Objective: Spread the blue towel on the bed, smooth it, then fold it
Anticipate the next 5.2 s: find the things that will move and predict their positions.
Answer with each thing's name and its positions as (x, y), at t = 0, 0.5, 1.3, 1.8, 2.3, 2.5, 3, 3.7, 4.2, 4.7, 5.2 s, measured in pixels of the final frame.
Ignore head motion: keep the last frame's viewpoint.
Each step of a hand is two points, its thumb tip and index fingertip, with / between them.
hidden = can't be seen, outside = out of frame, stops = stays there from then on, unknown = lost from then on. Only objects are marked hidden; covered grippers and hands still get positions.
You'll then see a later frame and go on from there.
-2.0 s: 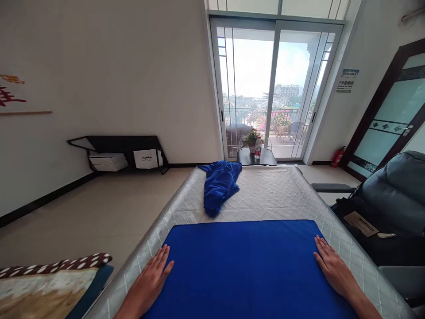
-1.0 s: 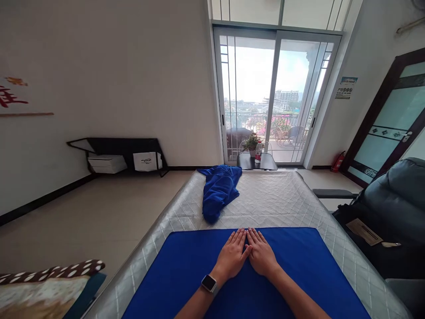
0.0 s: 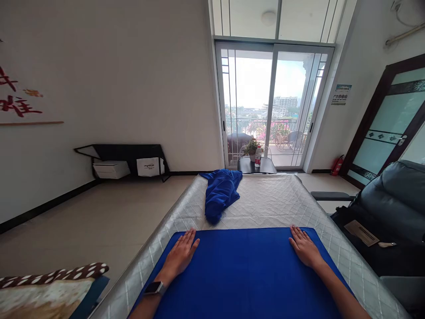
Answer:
left hand: (197, 243)/(197, 231) (184, 243)/(181, 232) (218, 242)/(219, 229) (247, 247)/(248, 232) (247, 246)/(247, 233) (239, 246)/(240, 232) (187, 242)/(186, 231) (185, 238)/(183, 228) (248, 259)/(250, 242) (246, 260)/(245, 242) (189, 270)/(189, 251)
right hand: (290, 239)/(291, 228) (306, 239)/(308, 229) (276, 238)/(274, 226) (248, 248)/(245, 232) (248, 245)/(247, 232) (258, 243)/(258, 230) (304, 238)/(305, 228) (302, 237)/(303, 227) (246, 258)/(246, 241) (251, 256)/(254, 240) (301, 257)/(302, 242)

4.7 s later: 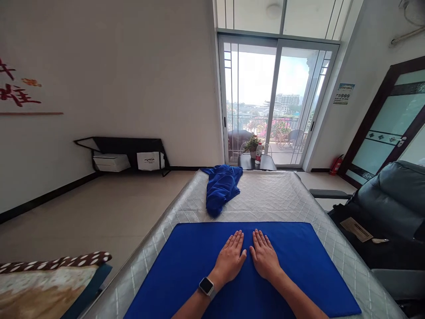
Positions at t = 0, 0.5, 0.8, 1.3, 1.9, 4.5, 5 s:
left hand: (245, 251)/(245, 234) (191, 259)/(191, 242) (177, 260)/(175, 242) (190, 257)/(186, 240) (246, 277)/(249, 255) unknown
right hand: (250, 247)/(253, 233) (298, 250)/(299, 236) (307, 249)/(309, 237) (293, 249)/(294, 234) (245, 274)/(245, 253) (305, 297)/(309, 274) (332, 310)/(332, 284)

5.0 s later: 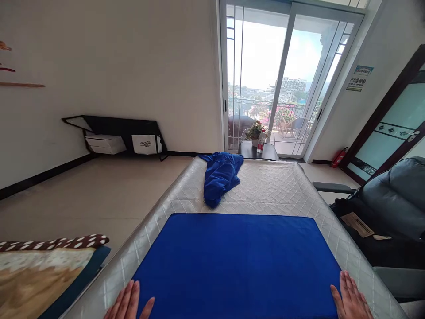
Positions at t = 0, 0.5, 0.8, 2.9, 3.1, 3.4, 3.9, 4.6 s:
right hand: (331, 307)/(334, 282) (320, 283)/(321, 260) (251, 262)/(252, 240) (313, 256)/(314, 239) (277, 245)/(277, 227) (247, 232)/(246, 218) unknown

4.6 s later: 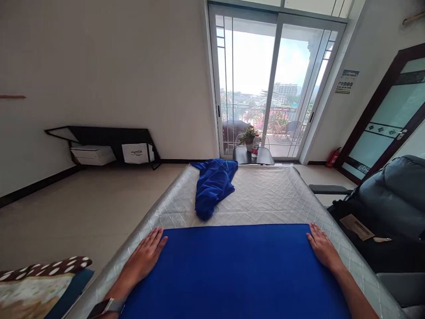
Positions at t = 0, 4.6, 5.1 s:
smooth blue towel: (236, 270) (182, 281) (169, 294)
right hand: (308, 235)/(309, 225) (157, 233)/(159, 230) (161, 227)/(163, 226)

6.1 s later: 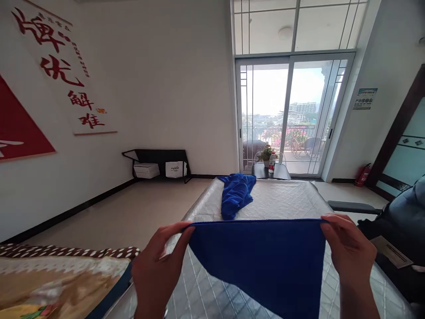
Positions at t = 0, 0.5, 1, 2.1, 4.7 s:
smooth blue towel: (264, 263) (271, 256) (291, 287) (265, 272) (252, 266)
left hand: (190, 227)/(187, 224) (210, 222)/(201, 219) (198, 235)/(190, 231) (227, 233)/(227, 236) (280, 288)/(278, 291)
right hand: (321, 227)/(323, 219) (333, 226)/(334, 216) (376, 258)/(388, 252) (276, 220)/(274, 219) outside

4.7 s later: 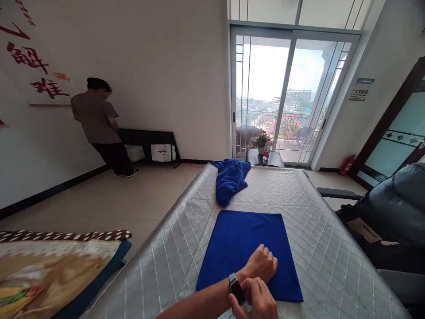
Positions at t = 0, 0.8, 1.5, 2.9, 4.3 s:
left hand: (273, 263)/(271, 266) (274, 262)/(270, 260) (264, 271)/(268, 248) (261, 237)/(257, 221) (255, 225)/(250, 214)
right hand: (234, 292)/(239, 292) (243, 284)/(249, 275) (278, 282)/(279, 261) (273, 237)/(274, 225) (271, 227)/(273, 217)

